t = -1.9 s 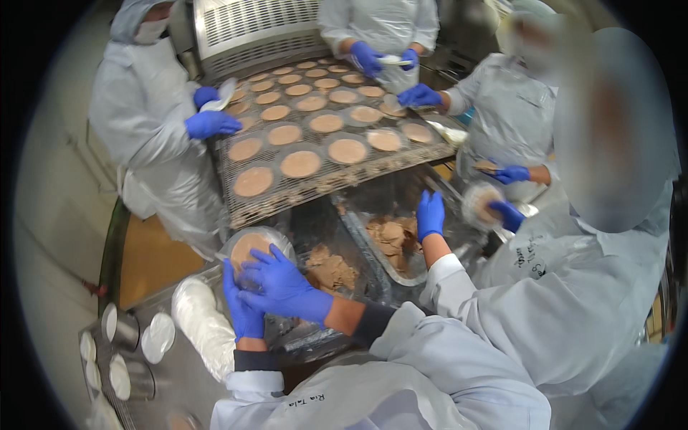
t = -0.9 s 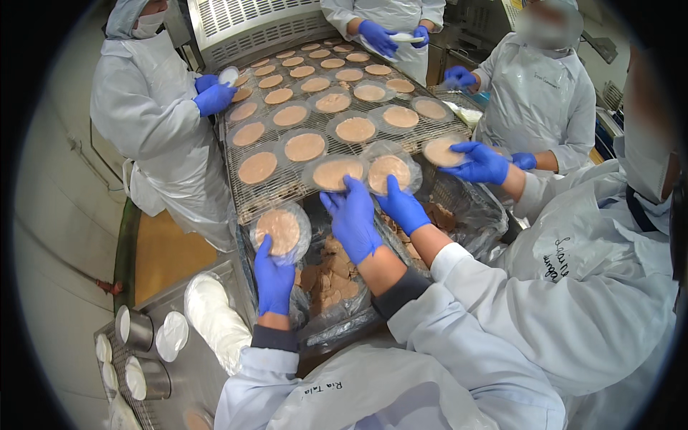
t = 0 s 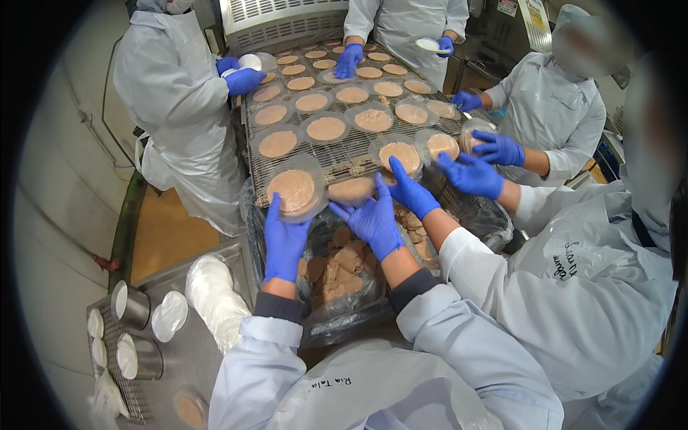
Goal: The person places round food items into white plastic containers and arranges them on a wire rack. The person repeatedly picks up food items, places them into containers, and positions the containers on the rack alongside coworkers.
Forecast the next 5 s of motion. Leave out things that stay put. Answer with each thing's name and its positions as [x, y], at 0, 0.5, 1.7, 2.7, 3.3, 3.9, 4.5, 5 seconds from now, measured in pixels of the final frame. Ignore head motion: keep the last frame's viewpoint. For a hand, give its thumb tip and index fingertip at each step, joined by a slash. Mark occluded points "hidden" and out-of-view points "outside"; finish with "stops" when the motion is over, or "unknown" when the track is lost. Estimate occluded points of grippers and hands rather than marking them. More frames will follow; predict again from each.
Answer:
round patty on clear film: [291, 190] [278, 216] [186, 411] [186, 411] [186, 411] [186, 411] [186, 411] hidden
round patty on clear film: [326, 129] [326, 129] [318, 219] hidden hidden hidden hidden hidden
round patty on clear film: [270, 114] [270, 114] [270, 114] [292, 220] [270, 241] hidden hidden hidden
round patty on clear film: [312, 102] [312, 102] [312, 102] [366, 165] [352, 154] [285, 224] [212, 415] hidden
round patty on clear film: hidden hidden hidden hidden [265, 159] [265, 159] [265, 159] [296, 221]
round patty on clear film: hidden hidden hidden hidden [311, 142] [311, 142] [311, 142] [353, 186]
left hand: [276, 197]/[289, 186] [270, 220]/[285, 208] [233, 365]/[226, 358] [261, 223]/[288, 205] [251, 234]/[268, 223] [252, 250]/[266, 234] [235, 316]/[226, 303] [280, 225]/[292, 212]
right hand: [373, 176]/[348, 176] [291, 238]/[291, 216] [339, 214]/[332, 211] [387, 167]/[376, 160] [372, 203]/[362, 204] [301, 214]/[297, 199] [366, 160]/[350, 167] [368, 170]/[353, 166]

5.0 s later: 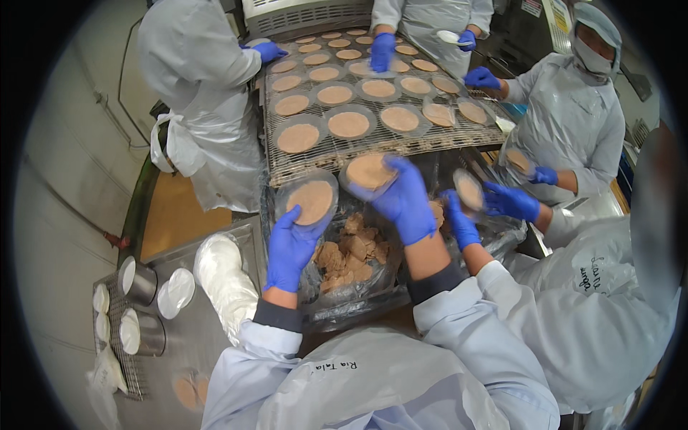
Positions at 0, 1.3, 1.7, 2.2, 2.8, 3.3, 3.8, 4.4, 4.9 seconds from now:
round patty on clear film: [311, 202] [297, 207] [297, 221] hidden hidden hidden hidden hidden hidden
round patty on clear film: [348, 124] [336, 173] hidden hidden hidden hidden hidden hidden hidden
round patty on clear film: hidden [297, 151] [297, 151] [264, 221] hidden hidden hidden hidden hidden
round patty on clear film: hidden [347, 138] [347, 138] [346, 182] [343, 119] hidden hidden hidden hidden
round patty on clear film: hidden hidden [294, 127] [294, 127] [294, 127] [309, 179] [271, 228] hidden hidden
round patty on clear film: hidden hidden [339, 116] [339, 116] [339, 116] [361, 165] [360, 112] [366, 156] [266, 244]
round patty on clear film: hidden hidden hidden hidden [294, 122] [294, 122] [294, 122] [309, 173] hidden
left hand: [295, 206]/[307, 194] [281, 203]/[300, 193] [280, 211]/[296, 204] [279, 224]/[281, 215] [244, 321]/[246, 316] [314, 188]/[309, 173] [255, 226]/[268, 215] [300, 176]/[309, 168] [258, 251]/[261, 240]
right hand: [387, 157]/[372, 152] [348, 172]/[345, 162] [388, 154]/[373, 153] [373, 173]/[360, 168] [353, 147]/[365, 124] [380, 169]/[368, 163] [393, 119]/[394, 114] [391, 160]/[378, 157] [275, 230]/[281, 208]

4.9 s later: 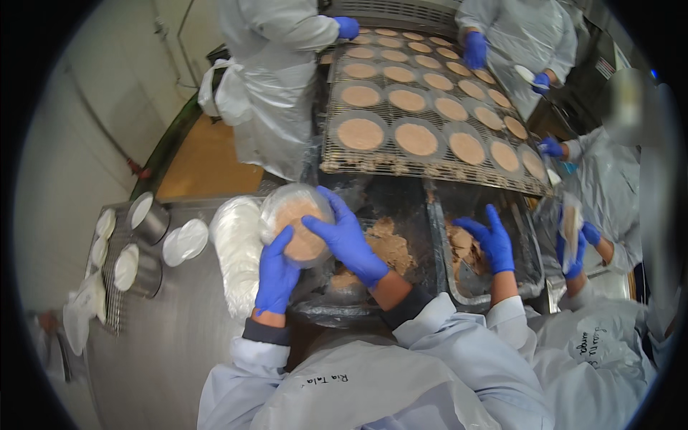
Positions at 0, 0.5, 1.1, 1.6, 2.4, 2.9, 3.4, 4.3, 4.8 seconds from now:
round patty on clear film: [299, 226] [159, 374] hidden hidden hidden hidden hidden hidden hidden
round patty on clear film: [360, 133] [360, 133] [330, 203] [335, 214] hidden hidden hidden hidden hidden
round patty on clear film: [416, 139] [416, 139] [452, 138] [421, 154] [420, 128] hidden hidden hidden hidden
round patty on clear film: [360, 96] [360, 96] [360, 96] [360, 96] [272, 219] [318, 205] hidden hidden hidden
round patty on clear film: hidden hidden [386, 99] [386, 99] [386, 99] [386, 99] [213, 267] hidden hidden
round patty on clear film: hidden hidden hidden hidden hidden [419, 160] [425, 195] hidden hidden
round patty on clear film: hidden hidden hidden hidden [363, 112] [363, 112] [363, 112] [359, 168] [316, 202]
round patty on clear film: hidden hidden hidden hidden hidden [412, 125] [412, 125] [415, 170] [451, 125]
left hand: [286, 228]/[291, 217] [278, 228]/[276, 215] [299, 207]/[307, 195] [299, 198]/[318, 197] [260, 220]/[270, 210] [300, 188]/[319, 185] [243, 266]/[251, 250] [360, 180]/[360, 166] [304, 207]/[309, 197]
right hand: [312, 213]/[322, 191] [457, 168]/[424, 169] [469, 150]/[461, 130] [411, 193]/[394, 185] [416, 146]/[421, 125] [391, 207]/[382, 204] [436, 204]/[432, 195] [426, 181]/[417, 173] [469, 150]/[467, 140]

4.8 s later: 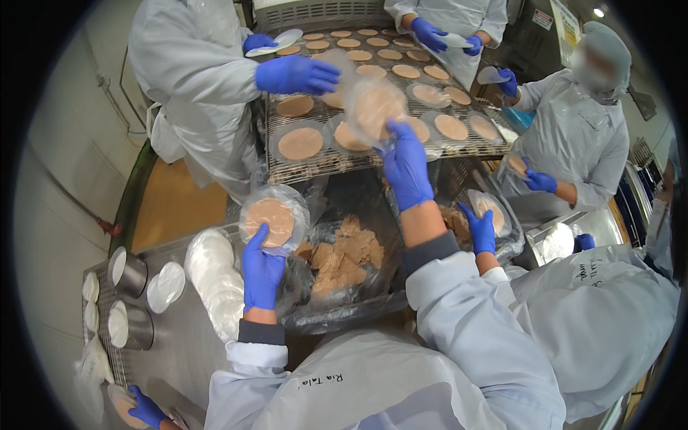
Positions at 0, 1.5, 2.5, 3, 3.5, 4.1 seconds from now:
round patty on clear film: [269, 220] [184, 378] hidden hidden hidden hidden
round patty on clear film: hidden [307, 156] [274, 241] hidden hidden hidden
round patty on clear film: hidden [278, 145] [278, 145] [303, 177] hidden hidden
round patty on clear film: hidden hidden [355, 136] [355, 136] [379, 91] hidden
round patty on clear film: hidden hidden [284, 120] [284, 120] [284, 120] [283, 170]
left hand: [261, 228]/[265, 217] [214, 335]/[209, 326] [259, 237]/[272, 227] [289, 178]/[305, 170] unknown
right hand: [403, 129]/[400, 119] [334, 178]/[329, 181] [357, 178]/[344, 174] [388, 174]/[368, 171] [346, 135]/[352, 110] [370, 170]/[353, 168]

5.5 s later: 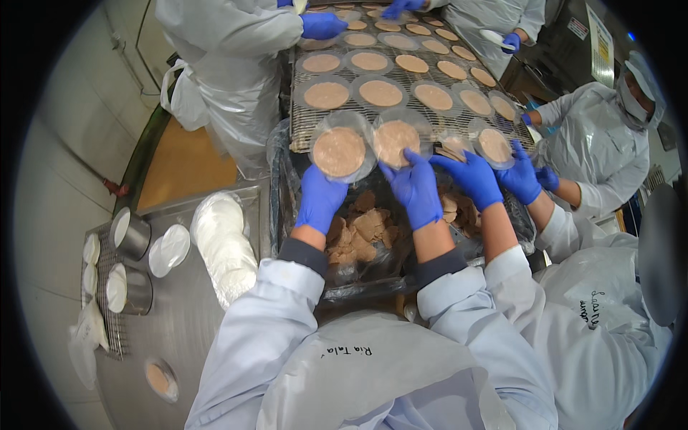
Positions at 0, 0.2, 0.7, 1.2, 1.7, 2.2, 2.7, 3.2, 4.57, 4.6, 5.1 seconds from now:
round patty on clear film: [340, 150] [326, 170] [277, 203] hidden hidden hidden hidden hidden hidden hidden hidden
round patty on clear film: [397, 142] [392, 189] [388, 116] [396, 150] [217, 273] [184, 414] [184, 414] [184, 414] hidden hidden hidden
round patty on clear film: [326, 96] [326, 96] [326, 96] [321, 161] hidden hidden hidden hidden hidden hidden hidden
round patty on clear film: hidden hidden [320, 100] [320, 100] [320, 100] [320, 100] [322, 184] [306, 161] hidden hidden hidden
round patty on clear film: hidden hidden hidden [382, 106] [382, 106] [382, 106] [410, 91] [389, 125] hidden hidden hidden
round patty on clear film: hidden hidden hidden hidden hidden hidden hidden [318, 87] [352, 133] [353, 135] [141, 401]
round patty on clear film: hidden hidden hidden hidden hidden hidden hidden [373, 83] [421, 132] [418, 133] [376, 166]
left hand: [345, 167]/[335, 150] [297, 169]/[319, 156] [257, 197]/[274, 187] [307, 164]/[317, 157] [228, 271]/[228, 258] [275, 181]/[278, 171] [307, 185]/[317, 176] [285, 153]/[307, 147] [325, 142]/[337, 135] [333, 145]/[340, 140] [149, 385]/[148, 371]
right hand: [403, 152]/[396, 145] [405, 177]/[398, 167] [415, 151]/[409, 144] [415, 149]/[404, 142] [304, 187]/[304, 176] [394, 144]/[376, 145] [416, 115]/[407, 111] [411, 147]/[395, 138] [419, 142]/[407, 138] [419, 142]/[406, 137] [385, 170]/[372, 169]

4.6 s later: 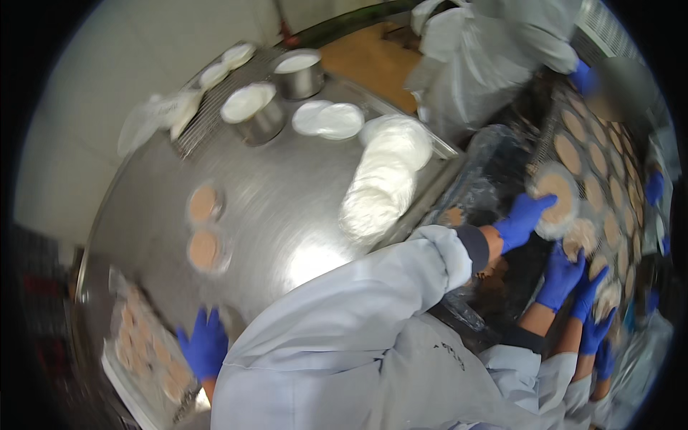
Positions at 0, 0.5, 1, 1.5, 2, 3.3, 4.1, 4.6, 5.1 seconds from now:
round patty on clear film: [555, 198] [183, 215] [226, 218] hidden hidden hidden hidden hidden hidden
round patty on clear film: [579, 238] [531, 227] [550, 223] hidden hidden hidden hidden hidden hidden
round patty on clear film: hidden hidden [544, 179] [513, 228] [496, 223] [240, 199] hidden hidden hidden
round patty on clear film: hidden hidden hidden hidden hidden [550, 180] [507, 214] hidden hidden
round patty on clear film: hidden hidden hidden hidden hidden [565, 156] [565, 156] [553, 187] [474, 172]
round patty on clear film: hidden hidden hidden hidden hidden hidden [590, 209] [573, 230] [617, 164]
left hand: [548, 194]/[547, 192] [196, 205]/[207, 193] [496, 156]/[497, 168] [475, 211]/[475, 196] [380, 188]/[387, 184] [263, 198]/[258, 182] [503, 195]/[512, 201] [528, 170]/[535, 174] [450, 167]/[456, 163]
right hand: [580, 246]/[573, 233] [538, 237]/[529, 227] [579, 233]/[567, 215] [545, 254]/[525, 225] [511, 233]/[504, 221] [573, 218]/[558, 207] [591, 223]/[580, 209] [583, 258]/[571, 234] [589, 171]/[609, 165]

